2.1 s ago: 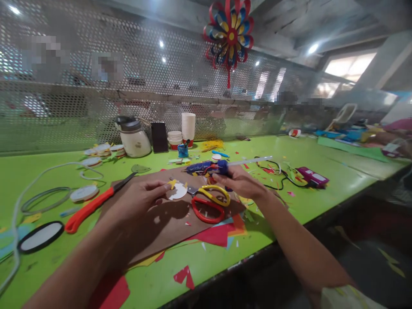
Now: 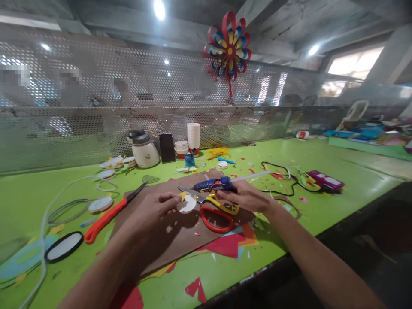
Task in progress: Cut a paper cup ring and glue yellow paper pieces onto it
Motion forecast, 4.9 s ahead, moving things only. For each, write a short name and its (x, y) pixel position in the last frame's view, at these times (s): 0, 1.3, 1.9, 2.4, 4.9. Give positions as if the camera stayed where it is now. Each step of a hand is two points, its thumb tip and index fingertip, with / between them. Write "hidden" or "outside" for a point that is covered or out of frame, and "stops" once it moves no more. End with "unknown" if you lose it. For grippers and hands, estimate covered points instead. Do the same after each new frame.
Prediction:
blue hot glue gun: (216, 185) (218, 183) (216, 183) (217, 185) (218, 175)
white paper cup ring with yellow pieces: (187, 203) (189, 211) (183, 203) (186, 207) (180, 197)
left hand: (189, 199)/(188, 206) (190, 207)/(188, 213) (184, 201)/(180, 205) (187, 202)/(186, 207) (178, 194)/(179, 197)
right hand: (217, 195)/(216, 198) (219, 192)/(221, 197) (219, 193)/(220, 198) (218, 194)/(221, 200) (220, 186)/(220, 191)

